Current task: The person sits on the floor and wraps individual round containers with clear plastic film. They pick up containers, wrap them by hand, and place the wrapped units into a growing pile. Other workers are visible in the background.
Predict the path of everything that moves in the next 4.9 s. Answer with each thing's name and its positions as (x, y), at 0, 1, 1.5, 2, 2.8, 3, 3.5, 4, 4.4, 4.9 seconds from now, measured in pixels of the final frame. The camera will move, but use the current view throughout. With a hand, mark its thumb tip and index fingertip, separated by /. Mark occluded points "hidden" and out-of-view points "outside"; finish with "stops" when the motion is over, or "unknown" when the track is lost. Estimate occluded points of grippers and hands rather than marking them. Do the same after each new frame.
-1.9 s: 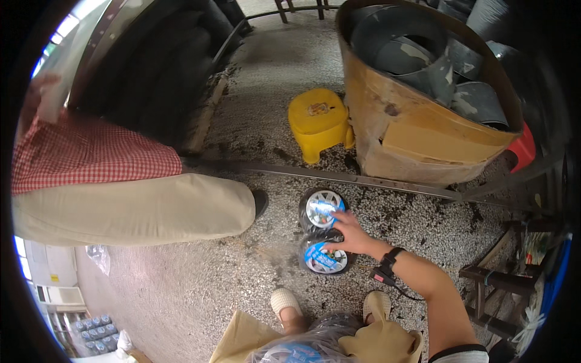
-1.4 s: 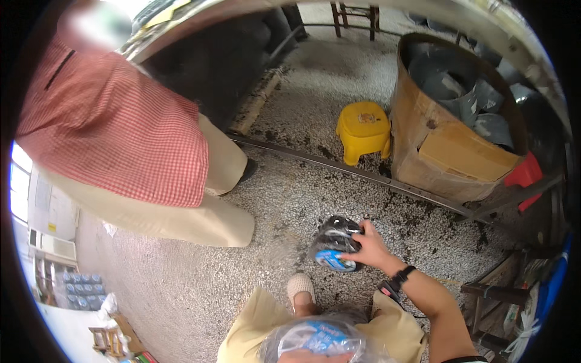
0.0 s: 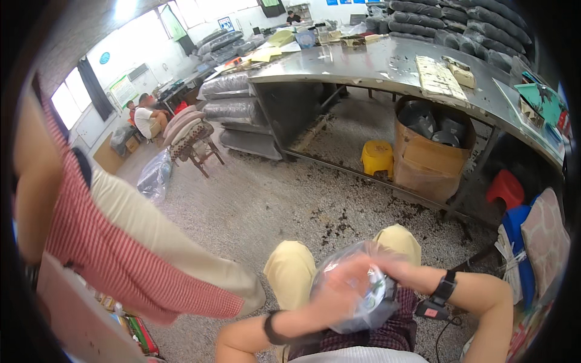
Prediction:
round black pack with blue label: (374, 290) (327, 266) (329, 266) (322, 242) (317, 260) (311, 267) (308, 254) (314, 261) hidden hidden
long clear plastic sleeve of round packs: (356, 292) (327, 277) (328, 279) (324, 262) (322, 277) (316, 284) (316, 277) (322, 279) (352, 231) (346, 221)
left hand: (349, 282)/(358, 264) (300, 251)/(314, 243) (337, 257)/(332, 229) (328, 258)/(324, 254) (300, 281)/(292, 280) (307, 273)/(314, 274) (310, 257)/(308, 244) (314, 267)/(306, 263) (285, 274)/(281, 261) (253, 282)/(256, 275)
right hand: (346, 262)/(340, 262) (377, 215)/(358, 225) (316, 245)/(308, 230) (338, 274)/(350, 270) (350, 243)/(358, 241) (331, 249)/(338, 249) (322, 278)/(325, 272) (321, 242)/(326, 244) (391, 179)/(392, 184) (354, 241)/(357, 220)

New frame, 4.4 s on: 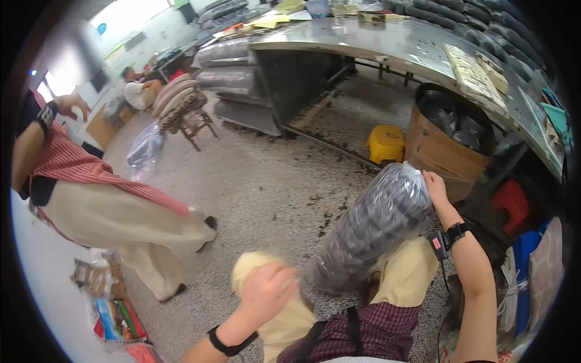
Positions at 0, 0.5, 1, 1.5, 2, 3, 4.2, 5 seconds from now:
long clear plastic sleeve of round packs: (372, 227) (363, 206) (348, 196) (312, 207) (193, 205) (122, 150) (142, 173) (133, 171)
left hand: (294, 285)/(291, 271) (256, 280)/(260, 271) (274, 282)/(275, 278) (265, 347)/(266, 341) unknown
right hand: (423, 174)/(423, 179) (370, 233)/(375, 209) (375, 205)/(377, 203) (352, 204)/(364, 200) (224, 193)/(241, 187) (126, 137)/(128, 140) (149, 164)/(154, 161) (139, 170)/(141, 161)

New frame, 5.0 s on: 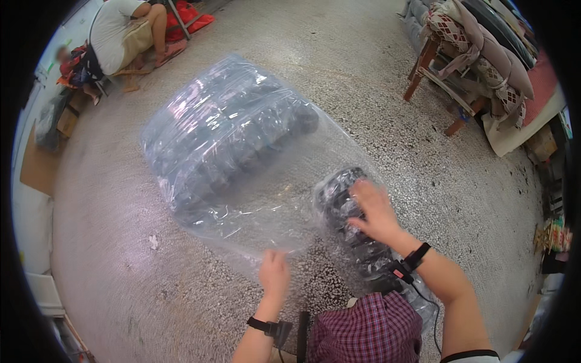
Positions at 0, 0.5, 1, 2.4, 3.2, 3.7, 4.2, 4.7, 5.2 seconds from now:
long clear plastic sleeve of round packs: (365, 236) (392, 261) (360, 221) hidden (283, 238) (328, 325) hidden hidden hidden
large clear plastic bag of filled sleeves: (245, 154) (255, 156) (272, 164) (246, 192) (251, 196) (275, 261) outside outside outside
left hand: (282, 259)/(285, 251) (313, 237)/(307, 226) (329, 284)/(325, 282) (285, 289)/(294, 270) (250, 308)/(237, 303) outside unknown
right hand: (356, 216)/(365, 184) (379, 306)/(381, 303) (405, 196)/(402, 188) (269, 206)/(250, 178) (363, 202)/(366, 202) (443, 282)/(447, 282) (525, 272)/(524, 266) (521, 305)/(514, 294) outside

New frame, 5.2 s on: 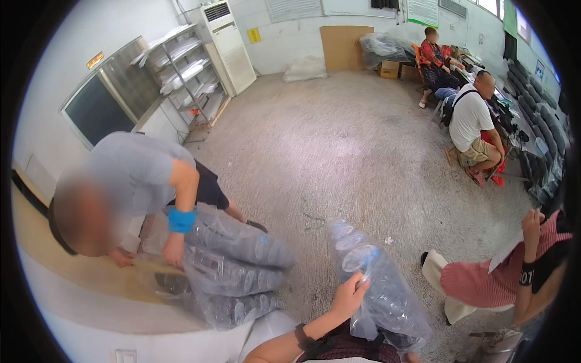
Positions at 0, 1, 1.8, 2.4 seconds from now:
large clear plastic bag of filled sleeves: (381, 295) (295, 207) hidden hidden
left hand: (367, 282)/(363, 285) (283, 230)/(284, 226) (386, 258)/(389, 251) (468, 286)/(469, 286)
right hand: (404, 354)/(406, 354) (314, 242)/(317, 246) (379, 352)/(373, 356) (391, 356)/(384, 357)

